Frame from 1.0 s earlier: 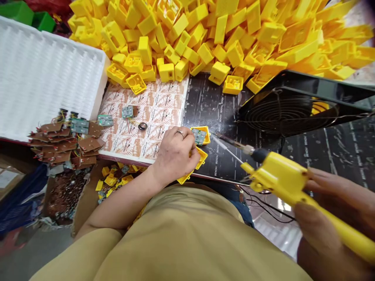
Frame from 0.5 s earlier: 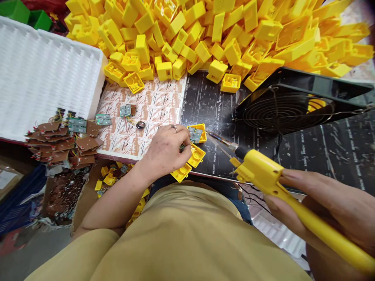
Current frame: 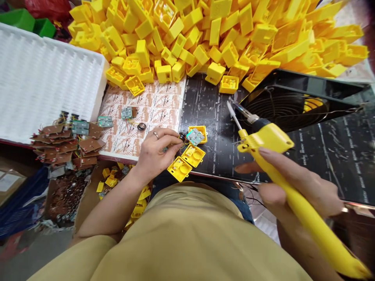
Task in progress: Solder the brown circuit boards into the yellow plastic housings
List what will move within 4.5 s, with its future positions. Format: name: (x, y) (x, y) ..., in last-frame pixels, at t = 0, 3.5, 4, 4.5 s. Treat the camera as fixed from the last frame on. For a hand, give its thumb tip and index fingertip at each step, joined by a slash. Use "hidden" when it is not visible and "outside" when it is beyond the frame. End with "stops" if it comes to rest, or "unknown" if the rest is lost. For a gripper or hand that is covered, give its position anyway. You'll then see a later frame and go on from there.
yellow soldering gun: (267, 142) hidden (241, 184) (232, 155)
left hand: (179, 143)/(179, 145) (191, 145)/(190, 149) stops

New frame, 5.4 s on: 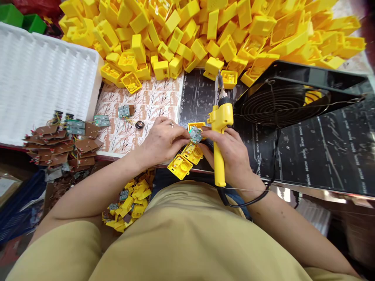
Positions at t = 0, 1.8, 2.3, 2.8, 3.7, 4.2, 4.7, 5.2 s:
yellow soldering gun: (221, 117) hidden (246, 167) (272, 144) (226, 107) (208, 99) (262, 117) (252, 150)
yellow plastic housing: (197, 130) (197, 130) (197, 130) (197, 130) (197, 130) (193, 129) (204, 134) (203, 134)
green and brown circuit board: (196, 135) (197, 134) (197, 135) (197, 135) (164, 150) stops
brown circuit board: hidden hidden hidden hidden (195, 122) (172, 141) stops
left hand: (187, 139)/(186, 141) (191, 143)/(187, 147) (190, 143)/(188, 148) (191, 143)/(188, 147) (183, 105)/(183, 115) (189, 122)/(188, 122) (192, 128)/(192, 130) (193, 127)/(192, 129)

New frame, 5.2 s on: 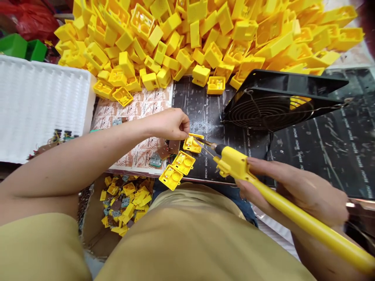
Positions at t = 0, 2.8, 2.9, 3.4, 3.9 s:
yellow soldering gun: (233, 163) (259, 134) (239, 131) (198, 133) (206, 138)
yellow plastic housing: hidden (188, 138) (185, 140) (192, 155) (197, 158)
yellow plastic housing: hidden hidden (169, 144) (170, 152) (173, 153)
left hand: (183, 136)/(182, 139) (185, 152)/(192, 133) (181, 155)/(183, 130) (162, 157)/(173, 145) (176, 160)/(173, 141)
right hand: (241, 179)/(244, 163) (244, 160)/(257, 135) (228, 159)/(215, 151) (194, 160)/(185, 153) (194, 167)/(189, 159)

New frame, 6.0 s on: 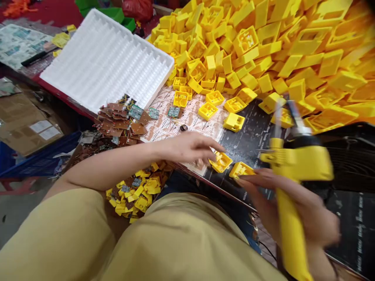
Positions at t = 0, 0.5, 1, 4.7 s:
yellow soldering gun: (298, 165) (324, 177) (354, 192) hidden
green and brown circuit board: (174, 112) (179, 112) (175, 152) hidden
left hand: (213, 154)/(225, 150) (181, 110)/(183, 102) (179, 143)/(176, 143) (215, 156)/(213, 158)

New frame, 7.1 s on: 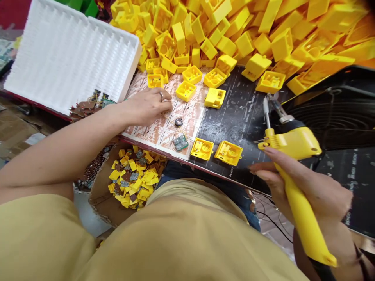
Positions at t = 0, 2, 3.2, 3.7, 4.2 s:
yellow soldering gun: hidden (271, 185) hidden (260, 185) (255, 179)
yellow plastic housing: (229, 152) (210, 149) stops
left hand: (163, 115)/(169, 114) (200, 144)/(196, 147) (200, 143)/(194, 147) (200, 143)/(195, 146) (204, 138)/(201, 141)

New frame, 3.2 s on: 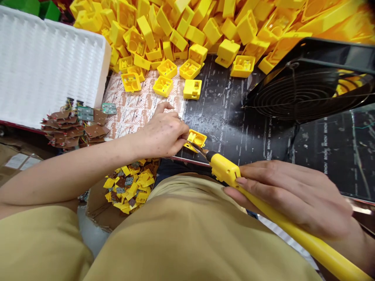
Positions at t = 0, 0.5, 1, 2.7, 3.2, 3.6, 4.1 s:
yellow soldering gun: hidden (239, 168) (236, 163) hidden hidden (296, 110) (222, 124)
yellow plastic housing: (195, 140) (197, 141) (194, 142) (136, 170) hidden hidden hidden
yellow plastic housing: (192, 89) (192, 89) (192, 89) (192, 89) (192, 89) (193, 108) (195, 142)
yellow plastic housing: (163, 86) (163, 86) (163, 86) (163, 86) (163, 86) (154, 101) (160, 133)
yellow plastic housing: (190, 69) (190, 69) (190, 69) (190, 69) (190, 69) (193, 87) (196, 119)
left hand: (183, 137)/(179, 142) (183, 136)/(179, 141) (187, 132)/(184, 135) (127, 174)/(134, 167) (171, 96)/(172, 81) (205, 101)/(201, 85) (164, 137)/(161, 120)

